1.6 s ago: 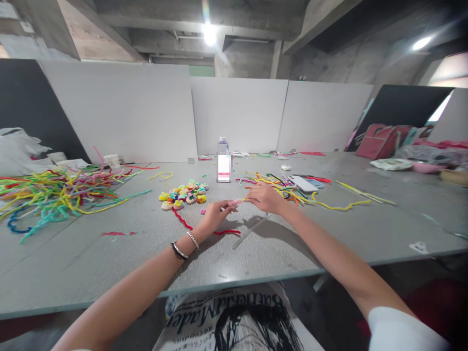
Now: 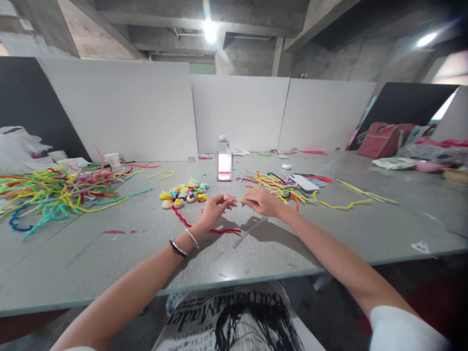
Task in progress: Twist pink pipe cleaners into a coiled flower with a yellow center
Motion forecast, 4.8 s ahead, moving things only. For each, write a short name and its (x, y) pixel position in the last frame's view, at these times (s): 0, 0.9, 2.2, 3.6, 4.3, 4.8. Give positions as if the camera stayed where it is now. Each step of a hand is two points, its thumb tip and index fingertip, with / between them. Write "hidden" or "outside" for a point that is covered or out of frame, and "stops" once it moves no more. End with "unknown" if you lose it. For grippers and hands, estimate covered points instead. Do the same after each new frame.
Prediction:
yellow pipe cleaner: (240, 200) (240, 200) (238, 197) (243, 191) (237, 196) (233, 201)
coiled pink pipe cleaner: (230, 198) (230, 198) (230, 198) (224, 188) (230, 203) hidden
left hand: (235, 199)/(236, 201) (228, 193)/(234, 196) (227, 191)/(232, 195) unknown
right hand: (247, 202)/(244, 207) (245, 202)/(243, 207) (240, 201)/(239, 202) (246, 195)/(247, 197) (236, 207)/(236, 205) (241, 203)/(241, 204)

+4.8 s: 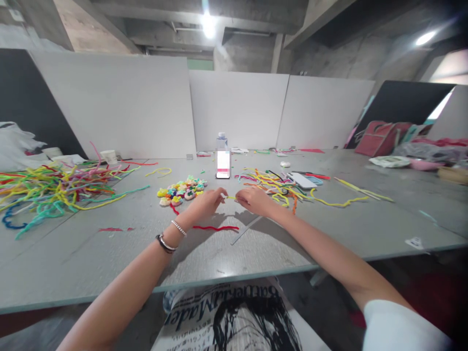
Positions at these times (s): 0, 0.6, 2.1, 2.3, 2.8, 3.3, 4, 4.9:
coiled pink pipe cleaner: hidden hidden (212, 213) (212, 213) (212, 212) (218, 203) (221, 203) (233, 201)
left hand: (220, 200)/(227, 196) (220, 209)/(217, 204) (219, 202)/(213, 207) (220, 201)/(215, 205) (215, 213)/(211, 211) (221, 204)/(215, 203) (222, 206)/(222, 204) (224, 205)/(221, 209)
right hand: (239, 200)/(239, 201) (240, 200)/(240, 201) (235, 206)/(236, 203) (234, 209)/(235, 205) (236, 202)/(235, 201) (236, 202)/(235, 202) (234, 205)/(233, 203) (240, 199)/(242, 201)

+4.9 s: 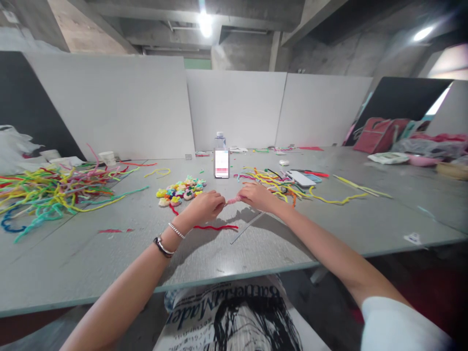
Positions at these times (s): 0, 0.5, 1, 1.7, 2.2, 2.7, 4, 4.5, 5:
yellow pipe cleaner: hidden hidden (230, 208) (230, 199) (233, 198) stops
left hand: (223, 205)/(220, 208) (223, 207)/(220, 211) (227, 211)/(223, 214) (227, 201)/(224, 192) (228, 200)/(224, 202) (229, 199)/(225, 208) (231, 204)/(220, 212) (229, 205)/(217, 212) (232, 208)/(220, 214)
right hand: (239, 198)/(241, 200) (238, 206)/(234, 199) (235, 209)/(235, 208) (237, 200)/(234, 200) (239, 198)/(235, 199) (239, 197)/(235, 198) (239, 201)/(237, 201) (240, 202)/(240, 204) (238, 205)/(235, 207)

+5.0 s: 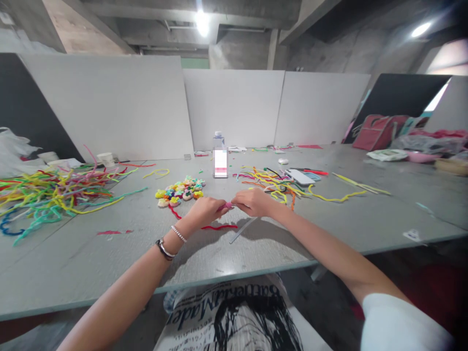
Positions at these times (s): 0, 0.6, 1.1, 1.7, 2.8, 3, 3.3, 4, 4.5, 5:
coiled pink pipe cleaner: (228, 206) (226, 196) (228, 199) (227, 195) (229, 193) (229, 195) (229, 198) (229, 203) (230, 205) (225, 198)
left hand: (231, 208)/(219, 214) (226, 200)/(226, 197) (225, 204)/(232, 204) (225, 200)/(229, 203) (223, 192)/(217, 196) (222, 193)/(218, 199) (222, 195)/(218, 202) (222, 200)/(217, 205) (224, 201)/(219, 204) (216, 194)/(211, 198)
right hand: (237, 204)/(234, 207) (239, 199)/(237, 198) (238, 200)/(239, 202) (238, 196)/(239, 197) (239, 196)/(241, 196) (238, 197)/(240, 197) (237, 201)/(238, 200) (235, 204)/(237, 205) (236, 206)/(237, 206) (236, 202)/(237, 199)

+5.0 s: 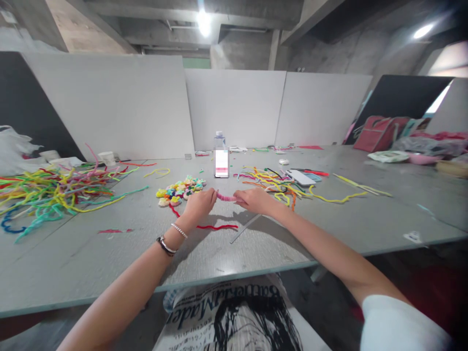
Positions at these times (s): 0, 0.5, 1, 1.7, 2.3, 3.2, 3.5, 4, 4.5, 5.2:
yellow pipe cleaner: hidden (243, 188) (236, 204) (237, 209) (235, 216) (237, 216) (242, 213) (243, 210) (250, 213) (246, 222)
coiled pink pipe cleaner: (225, 198) (221, 187) (225, 216) (222, 220) (224, 226) (227, 228) (231, 225) (233, 222) (239, 226) (235, 232)
left hand: (216, 193)/(212, 198) (198, 185)/(194, 189) (221, 196)/(214, 200) (225, 191)/(222, 202) (224, 196)/(226, 197) (226, 196)/(229, 203) (235, 200)/(233, 207) (235, 201)/(231, 212) (233, 204)/(231, 210) (235, 214)/(234, 213)
right hand: (237, 201)/(237, 199) (242, 191)/(243, 190) (240, 201)/(233, 202) (236, 210)/(229, 213) (226, 203)/(226, 202) (229, 204)/(230, 204) (232, 200)/(234, 201) (235, 195)/(237, 195) (233, 193)/(237, 199) (231, 206)/(234, 211)

